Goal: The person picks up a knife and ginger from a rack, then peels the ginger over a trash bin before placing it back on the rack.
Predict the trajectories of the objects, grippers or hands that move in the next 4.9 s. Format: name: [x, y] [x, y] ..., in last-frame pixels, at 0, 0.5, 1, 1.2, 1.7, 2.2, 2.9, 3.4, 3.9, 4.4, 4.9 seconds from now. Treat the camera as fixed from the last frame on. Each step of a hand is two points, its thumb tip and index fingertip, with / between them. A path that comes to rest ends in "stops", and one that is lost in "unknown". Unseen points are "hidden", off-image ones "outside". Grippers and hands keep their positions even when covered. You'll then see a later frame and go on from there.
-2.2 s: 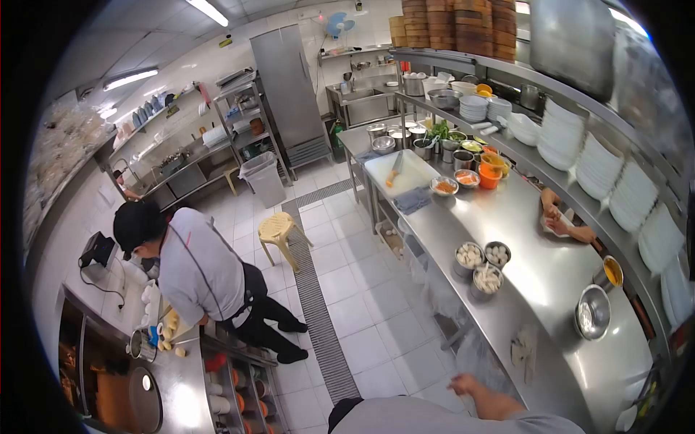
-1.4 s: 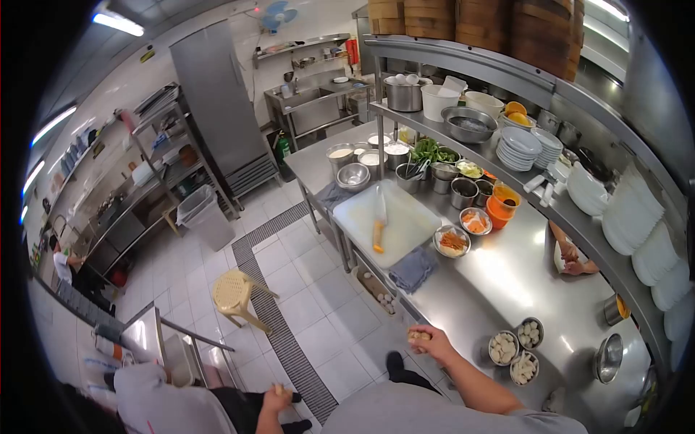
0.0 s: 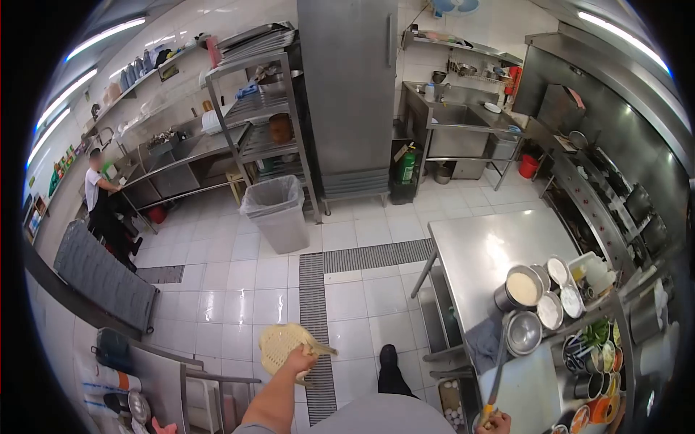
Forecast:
large knife with yellow handle: [496, 382] [372, 232] [288, 176] [277, 147] [254, 102] [251, 106] [267, 100] [270, 130] [260, 130] [247, 128] [248, 141]
piece of ginger: hidden hidden hidden [237, 294] [232, 236] [222, 196] [243, 109] [230, 115] [239, 142] [245, 133] [255, 139]
knobbly ginger cluster: hidden [397, 253] [309, 186] [294, 153] [264, 102] stops
left hand: [316, 353]/[309, 350] [285, 377]/[281, 379] [267, 331]/[264, 338] [243, 287]/[239, 292] [237, 230]/[233, 236] [229, 192]/[222, 194] [244, 111]/[245, 105] [236, 113]/[235, 111] [240, 141]/[241, 140] [245, 133]/[248, 131] [250, 137]/[255, 139]
right hand: [485, 416]/[490, 419] [390, 265]/[397, 256] [299, 189]/[306, 184] [285, 159]/[294, 156] [261, 106]/[266, 104] [254, 106]/[261, 104] [267, 109]/[271, 106] [272, 139]/[274, 133] [260, 139]/[261, 138] [254, 134]/[256, 134] [261, 142]/[262, 140]

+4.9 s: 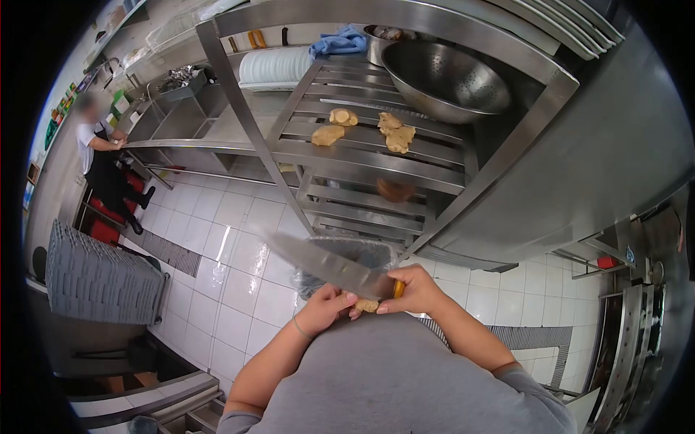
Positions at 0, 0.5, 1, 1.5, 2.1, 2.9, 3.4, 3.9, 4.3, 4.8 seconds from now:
large knife with yellow handle: [339, 269] [332, 278] [334, 271] [348, 234] [353, 230] [343, 250] [338, 264] stops
piece of ginger: [365, 305] [365, 303] [362, 296] [362, 283] [367, 287] [367, 292] [365, 298] [362, 298] stops
left hand: [352, 294]/[363, 287] [355, 288]/[365, 285] [349, 278]/[360, 275] [344, 277]/[361, 266] [355, 297]/[366, 274] [358, 303]/[364, 280] [361, 313]/[365, 287] [362, 310]/[364, 288] stops
right hand: [379, 306]/[379, 287] [376, 310]/[394, 286] [373, 299]/[389, 277] [374, 286]/[384, 274] [380, 283]/[390, 278] [379, 292]/[394, 273] [378, 299]/[397, 283] [374, 300]/[398, 285] stops

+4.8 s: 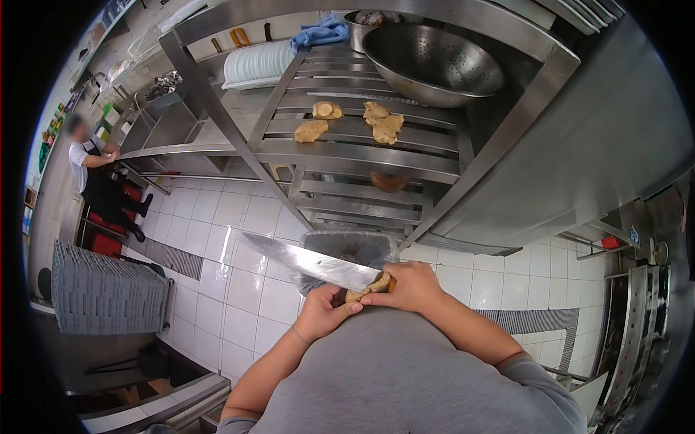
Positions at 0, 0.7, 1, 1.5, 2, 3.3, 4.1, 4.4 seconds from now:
large knife with yellow handle: [326, 266] [328, 252] [329, 254] [320, 250] [340, 216] [333, 222] [325, 245] [325, 255]
piece of ginger: [356, 294] [353, 286] [351, 284] [352, 289] [338, 275] [340, 272] [344, 281] [349, 285]
left hand: [359, 305]/[360, 290] [357, 295]/[354, 275] [358, 291]/[353, 274] [362, 296]/[357, 271] [343, 280]/[337, 262] [346, 284]/[337, 258] [351, 288]/[345, 273] [351, 293]/[350, 276]
right hand: [366, 299]/[391, 282] [367, 286]/[391, 275] [365, 288]/[387, 275] [361, 289]/[368, 279] [377, 248]/[378, 258] [355, 272]/[377, 267] [359, 286]/[383, 271] [360, 290]/[384, 275]

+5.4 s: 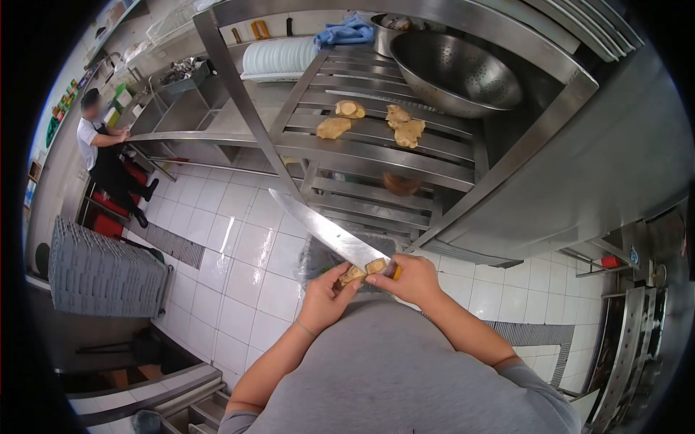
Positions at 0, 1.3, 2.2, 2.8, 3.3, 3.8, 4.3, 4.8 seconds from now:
large knife with yellow handle: [340, 238] [347, 215] [349, 218] [349, 229] [342, 230] [346, 262] [364, 279] [355, 271]
piece of ginger: [353, 276] [342, 275] [352, 276] [352, 279] [348, 282] [334, 268] [343, 277] [347, 278]
left hand: [356, 282]/[351, 263] [327, 267]/[344, 258] [345, 279]/[356, 258] [352, 290]/[350, 264] [337, 274]/[352, 267] [323, 262]/[331, 262] [335, 268]/[342, 276] [342, 270]/[347, 275]
right hand: [368, 279]/[397, 274] [372, 263]/[382, 257] [371, 272]/[384, 261] [375, 278]/[384, 270] [372, 278]/[386, 270] [391, 284]/[391, 273] [414, 304]/[417, 298] [398, 301]/[399, 296]

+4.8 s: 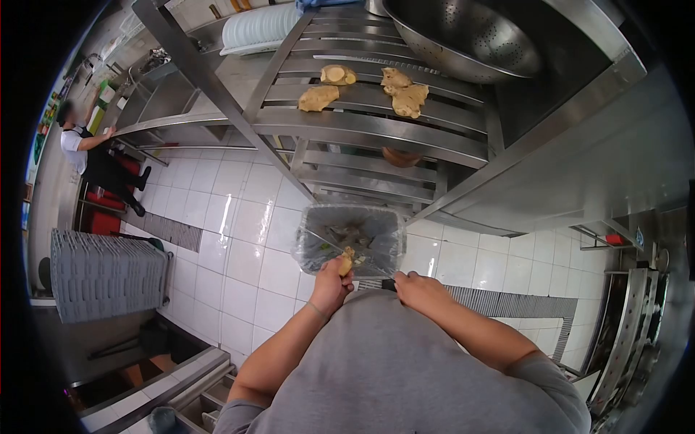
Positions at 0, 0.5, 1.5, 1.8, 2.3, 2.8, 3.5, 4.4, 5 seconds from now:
large knife with yellow handle: [353, 255] [337, 246] [328, 203] [322, 202] [325, 201] [323, 213] [332, 207] [319, 231] [311, 241]
piece of ginger: [345, 263] [331, 252] [331, 254] [334, 262] [338, 264] [338, 268] [344, 268] [348, 280] [352, 280]
left hand: [339, 255]/[346, 259] [329, 245]/[331, 250] [337, 264]/[329, 243] [343, 271]/[335, 248] [348, 271]/[336, 252] [350, 272]/[337, 254] [343, 281]/[346, 243] [345, 292]/[348, 260] [348, 287]/[356, 275]
right hand: [401, 287]/[402, 281] [376, 270]/[375, 263] [354, 258]/[366, 242] [350, 261]/[367, 250] [352, 263]/[371, 254] [351, 268]/[370, 258] [356, 268]/[371, 264] [355, 286]/[378, 274] [352, 287]/[365, 272]

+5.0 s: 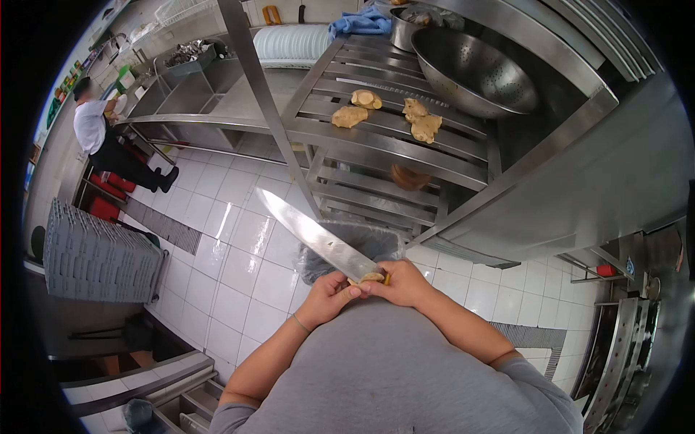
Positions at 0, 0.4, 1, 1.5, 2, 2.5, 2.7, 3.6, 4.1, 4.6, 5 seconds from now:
large knife with yellow handle: [327, 243] [335, 225] [340, 226] [334, 232] [345, 214] [336, 220] [337, 220] [333, 229] [332, 229] [328, 235] [327, 238]
left hand: [359, 287]/[365, 278] [362, 282]/[362, 259] [363, 283]/[358, 262] [366, 281]/[360, 267] [364, 280]/[359, 258] [354, 284]/[360, 251] [355, 284]/[357, 251] [356, 282]/[366, 261] stops
right hand: [362, 287]/[373, 277] [362, 275]/[369, 273] [365, 274]/[387, 270] [364, 276]/[387, 271] [367, 267]/[377, 268] [362, 271]/[373, 274] [363, 274]/[378, 270] [363, 277]/[375, 275] [364, 279]/[372, 274] [365, 285]/[373, 277] [365, 289]/[370, 279]

